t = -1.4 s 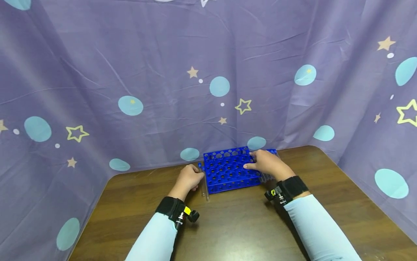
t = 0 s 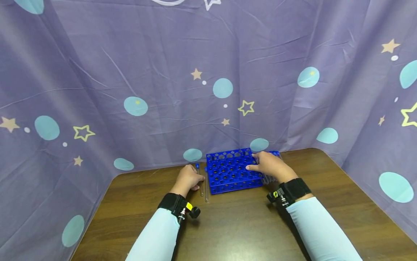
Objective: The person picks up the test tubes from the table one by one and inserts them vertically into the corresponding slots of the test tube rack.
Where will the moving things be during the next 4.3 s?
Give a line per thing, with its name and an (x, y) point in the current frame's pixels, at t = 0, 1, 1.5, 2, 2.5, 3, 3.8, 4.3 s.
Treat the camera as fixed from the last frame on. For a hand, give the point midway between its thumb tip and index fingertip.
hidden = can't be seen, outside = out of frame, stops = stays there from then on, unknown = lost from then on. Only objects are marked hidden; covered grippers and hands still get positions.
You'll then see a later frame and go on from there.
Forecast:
clear test tube with blue cap: (200, 181) (197, 170) (200, 154) (199, 143) (203, 141) (205, 145) (207, 151) (208, 152)
left hand: (196, 179) (192, 165) (195, 150) (195, 139) (199, 136) (201, 140) (203, 146) (204, 147)

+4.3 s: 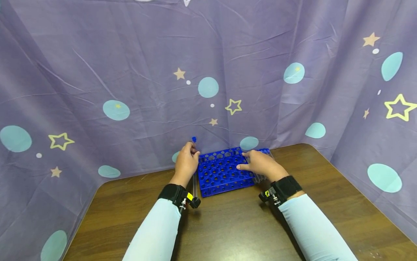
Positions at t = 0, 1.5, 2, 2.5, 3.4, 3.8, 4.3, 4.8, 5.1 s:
left hand: (193, 149) (192, 171) (195, 178) stops
right hand: (235, 161) (235, 161) (235, 160) (235, 161) (236, 157) (257, 150) (281, 158) (276, 162) (274, 163)

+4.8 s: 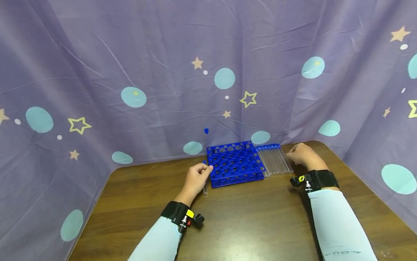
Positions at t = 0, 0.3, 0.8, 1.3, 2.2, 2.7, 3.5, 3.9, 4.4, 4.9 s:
clear test tube with blue cap: (286, 159) (286, 159) (286, 159) (286, 159) (286, 159) (286, 159) (283, 159) (288, 158) (291, 154) (283, 143)
right hand: (288, 158) (286, 159) (284, 159) (282, 160) (282, 160) (281, 160) (282, 160) (283, 159) (286, 155) (279, 145)

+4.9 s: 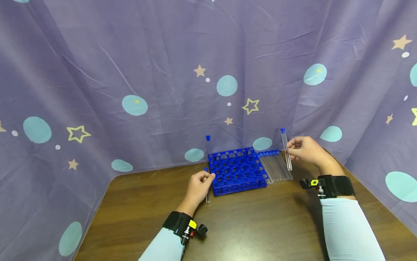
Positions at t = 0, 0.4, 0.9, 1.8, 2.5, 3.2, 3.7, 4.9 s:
clear test tube with blue cap: (287, 149) (282, 143) (272, 134) (222, 135) (218, 143) (219, 148) stops
right hand: (282, 151) (277, 144) (266, 137) (218, 137) (214, 144) (215, 149) (215, 151) (250, 146)

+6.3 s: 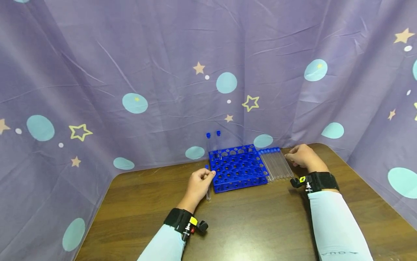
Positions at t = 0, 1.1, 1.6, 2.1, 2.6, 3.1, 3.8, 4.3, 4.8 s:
clear test tube with blue cap: (286, 162) (286, 162) (286, 162) (286, 162) (287, 161) (288, 157) (279, 148) (267, 145) (259, 139)
right hand: (283, 156) (281, 159) (281, 161) (281, 161) (283, 160) (281, 155) (272, 144) (260, 142) (255, 138)

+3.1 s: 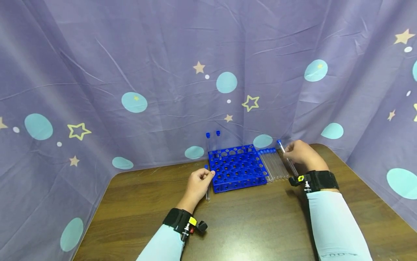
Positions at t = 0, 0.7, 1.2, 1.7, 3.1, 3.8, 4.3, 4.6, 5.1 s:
clear test tube with blue cap: (287, 157) (279, 148) (267, 145) (259, 139) (227, 139) (226, 145) stops
right hand: (281, 155) (272, 145) (260, 142) (255, 138) (222, 138) (222, 143) (222, 145) (222, 146) (229, 146)

